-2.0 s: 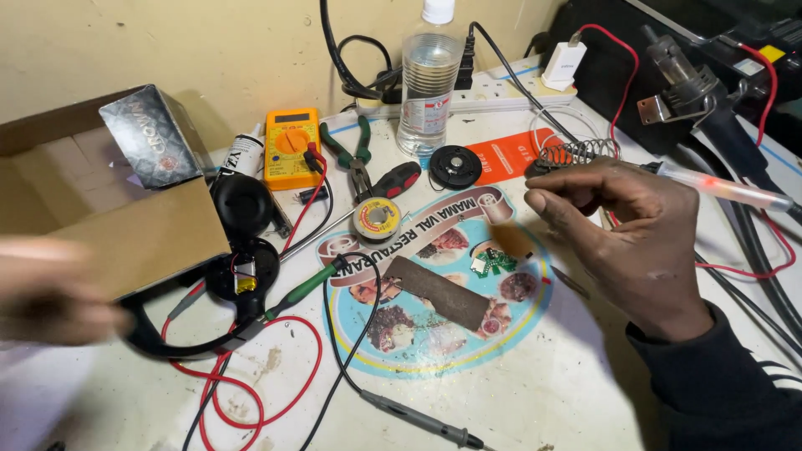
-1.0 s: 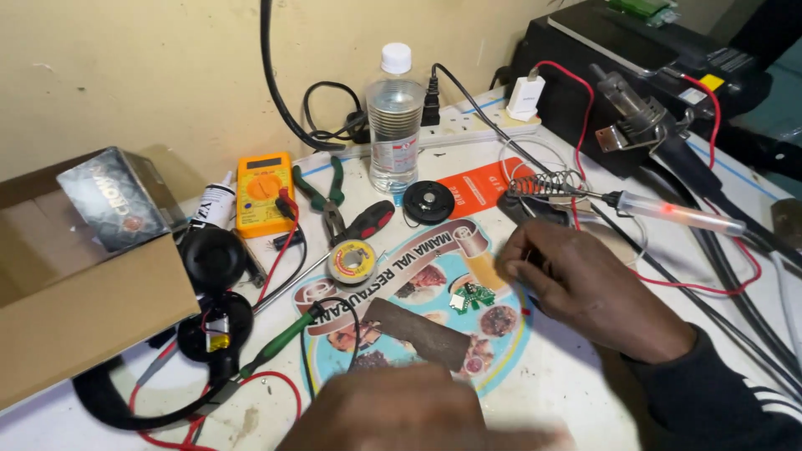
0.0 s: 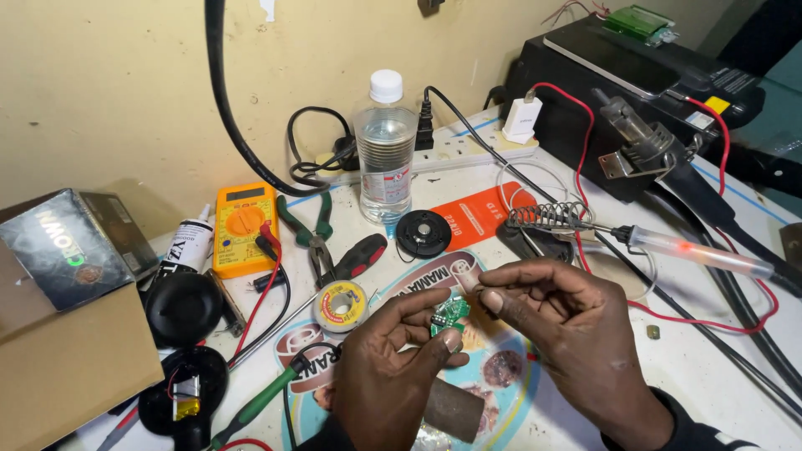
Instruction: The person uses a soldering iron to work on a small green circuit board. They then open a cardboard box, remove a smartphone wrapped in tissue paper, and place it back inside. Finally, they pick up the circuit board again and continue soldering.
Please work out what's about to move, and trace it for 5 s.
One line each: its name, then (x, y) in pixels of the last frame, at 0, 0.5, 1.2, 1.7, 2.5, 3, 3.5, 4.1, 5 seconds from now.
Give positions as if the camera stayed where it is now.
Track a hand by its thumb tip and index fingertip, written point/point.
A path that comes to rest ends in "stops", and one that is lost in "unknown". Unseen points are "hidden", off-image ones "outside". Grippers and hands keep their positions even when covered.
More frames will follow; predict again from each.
left hand: (460, 330)/(451, 290) (438, 317)/(441, 280) (446, 326)/(446, 294) (441, 324)/(444, 294) (446, 330)/(443, 293) (439, 332)/(440, 293) (435, 328)/(443, 291) (428, 337)/(439, 265) (436, 331)/(447, 275)
right hand: (485, 304)/(484, 280) (469, 321)/(473, 310) (459, 317)/(452, 313) (458, 318)/(462, 308) (457, 326)/(455, 318) (454, 332)/(447, 322) (477, 318)/(468, 317) (494, 300)/(490, 283) (460, 318)/(458, 314)

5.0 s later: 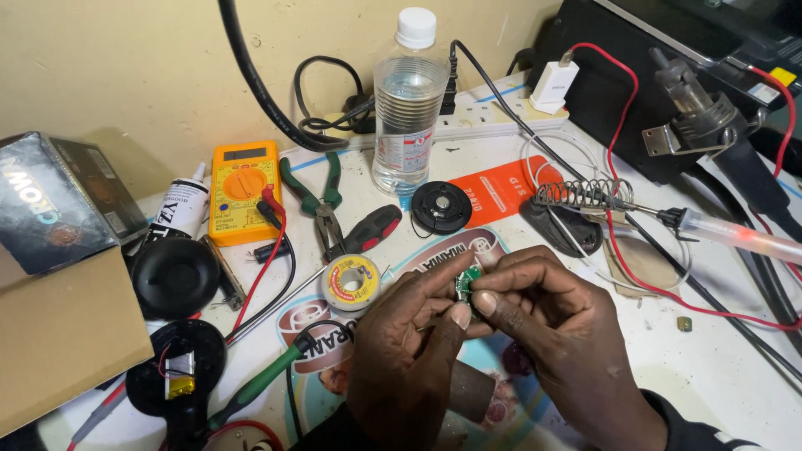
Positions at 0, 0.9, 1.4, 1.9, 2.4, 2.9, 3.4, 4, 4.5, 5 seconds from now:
small green circuit board: (467, 282) (479, 296) (479, 298) (469, 305) (476, 332) (478, 327) (477, 323) (479, 324) (480, 330) (482, 332)
left hand: (460, 314)/(474, 251) (469, 316)/(489, 267) (469, 314)/(487, 271) (457, 307)/(472, 268) (463, 313)/(471, 297) (455, 327)/(482, 287) (460, 328)/(482, 282) (461, 329)/(486, 284) stops
right hand: (484, 300)/(481, 295) (484, 305)/(507, 296) (485, 306)/(506, 297) (484, 312)/(493, 301) (478, 318)/(483, 303) (486, 311)/(487, 304) (491, 310)/(491, 298) (494, 312)/(492, 307) stops

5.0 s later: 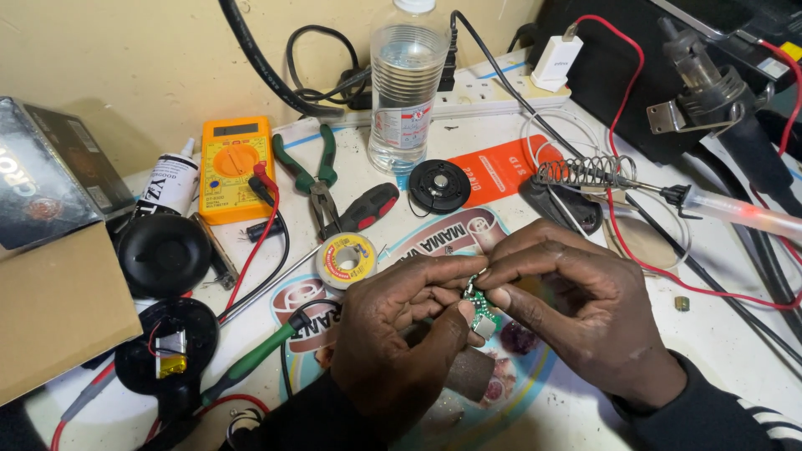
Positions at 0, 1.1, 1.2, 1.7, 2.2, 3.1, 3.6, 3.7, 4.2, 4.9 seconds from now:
small green circuit board: (480, 311) (481, 310) (480, 309) (481, 296) (480, 288) (485, 294) (483, 303) (483, 303) (482, 297) (467, 284)
left hand: (459, 311)/(485, 265) (461, 310)/(488, 266) (463, 311)/(487, 266) (460, 308)/(482, 246) (473, 307)/(484, 248) (470, 313)/(486, 253) (474, 295)/(481, 257) (468, 294)/(480, 259) (471, 291)/(475, 250) (457, 279)/(461, 246)

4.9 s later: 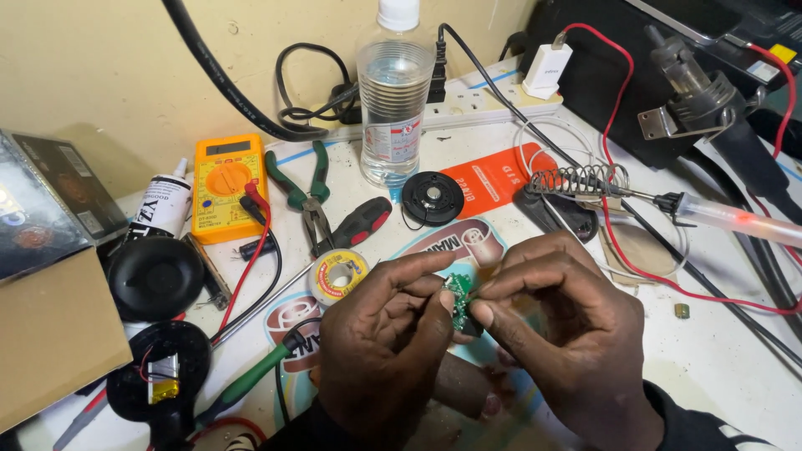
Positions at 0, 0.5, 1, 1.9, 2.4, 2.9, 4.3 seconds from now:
small green circuit board: (459, 301) (439, 278) (465, 291) (468, 295) (469, 294) (467, 281) (475, 265)
thin metal blade tool: hidden hidden (570, 328) (667, 431) hidden hidden hidden
left hand: (449, 295)/(452, 261) (425, 280)/(437, 241) (444, 281)/(459, 256) (449, 293)/(459, 258) (446, 289)/(457, 257) (447, 277)/(449, 245) (467, 268)/(480, 232)
right hand: (477, 307)/(490, 299) (466, 310)/(454, 296) (580, 336)/(576, 338) outside/(663, 431) unknown

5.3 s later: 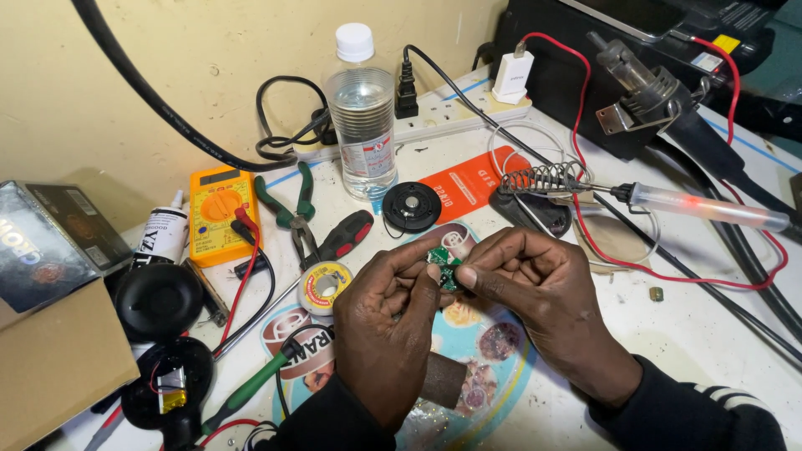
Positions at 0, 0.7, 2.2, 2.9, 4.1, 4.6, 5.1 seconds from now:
left hand: (433, 269)/(444, 240) (431, 268)/(445, 240) (418, 278)/(442, 243) (426, 276)/(440, 251) stops
right hand: (463, 276)/(474, 274) (462, 276)/(474, 276) (461, 278)/(471, 280) (457, 283)/(470, 285) (452, 289)/(468, 290) stops

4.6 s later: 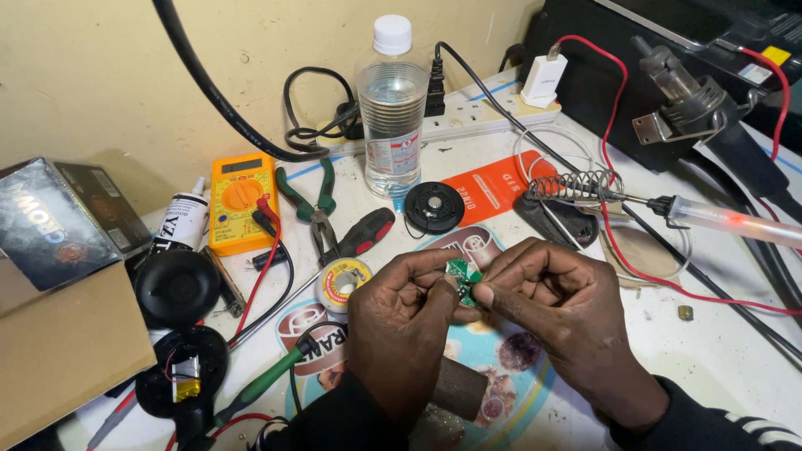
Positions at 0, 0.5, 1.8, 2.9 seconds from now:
right hand: (480, 291)/(493, 298) (479, 293)/(492, 299) (480, 292)/(492, 295) (499, 272)/(520, 274)

